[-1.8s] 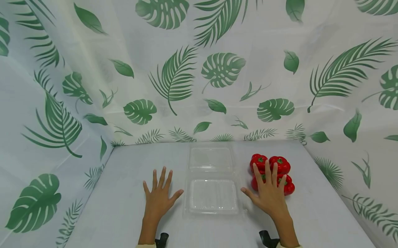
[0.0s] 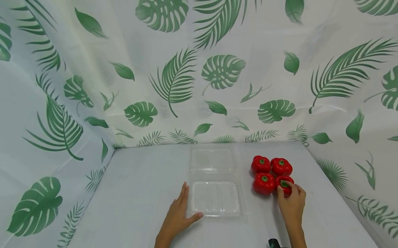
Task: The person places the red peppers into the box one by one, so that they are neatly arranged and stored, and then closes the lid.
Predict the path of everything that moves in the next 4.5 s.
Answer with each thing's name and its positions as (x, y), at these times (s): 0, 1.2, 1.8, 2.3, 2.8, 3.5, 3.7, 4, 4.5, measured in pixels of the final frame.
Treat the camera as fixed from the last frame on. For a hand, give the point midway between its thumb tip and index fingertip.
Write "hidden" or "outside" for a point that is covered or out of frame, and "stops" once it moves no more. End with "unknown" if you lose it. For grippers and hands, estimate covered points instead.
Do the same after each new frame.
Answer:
red bell pepper: (285, 185) (287, 187) (289, 188) (295, 187) (291, 179) (259, 174) (251, 174) (239, 174) (226, 177)
right hand: (290, 185) (292, 187) (296, 187) (301, 185) (295, 176) (263, 170) (255, 170) (244, 172) (231, 171)

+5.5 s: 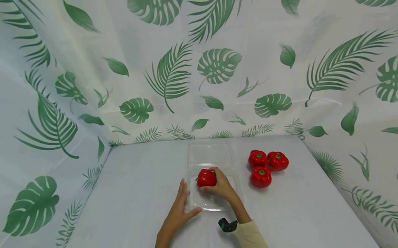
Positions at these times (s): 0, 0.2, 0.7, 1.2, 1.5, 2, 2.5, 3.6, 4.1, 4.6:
red bell pepper: (207, 178) (206, 179) (204, 179) (200, 179) stops
right hand: (212, 178) (210, 178) (212, 178) (210, 177) (210, 178) (209, 178) (209, 178) (209, 178) (213, 175) (236, 163)

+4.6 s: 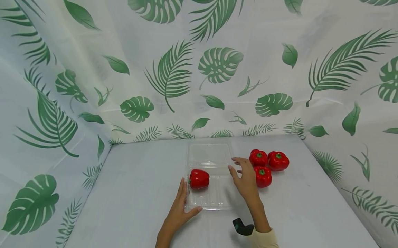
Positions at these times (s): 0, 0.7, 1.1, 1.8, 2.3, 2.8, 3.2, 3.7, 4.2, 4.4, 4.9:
red bell pepper: (262, 177) (262, 177) (262, 176) (261, 176) (264, 176) (264, 176) (262, 175) (254, 171) (245, 172) (239, 172) (232, 173)
right hand: (237, 163) (270, 169) (268, 174) (266, 175) (269, 175) (269, 174) (267, 172) (260, 171) (251, 171) (245, 173) (236, 172)

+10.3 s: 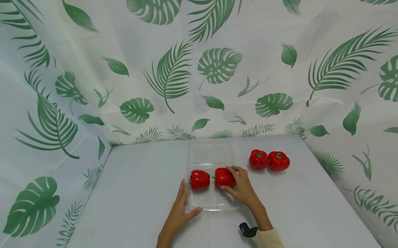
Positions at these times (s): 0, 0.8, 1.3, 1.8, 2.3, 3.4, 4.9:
red bell pepper: (279, 161) (279, 161) (279, 161) (279, 161) (279, 161) (281, 163) (287, 172)
right hand: (230, 177) (231, 177) (245, 170) (279, 162) (283, 165) (287, 164) (294, 169)

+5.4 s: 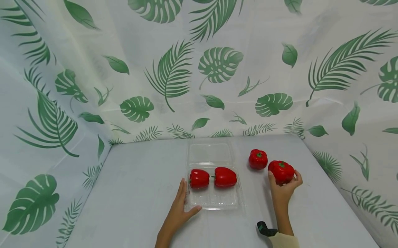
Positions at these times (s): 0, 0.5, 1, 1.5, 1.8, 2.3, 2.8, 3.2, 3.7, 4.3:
red bell pepper: (281, 172) (280, 170) (268, 169) (240, 175) (224, 184) (210, 191) (204, 193) stops
right hand: (289, 170) (288, 168) (275, 167) (246, 173) (231, 181) (214, 189) (209, 190) (211, 190) stops

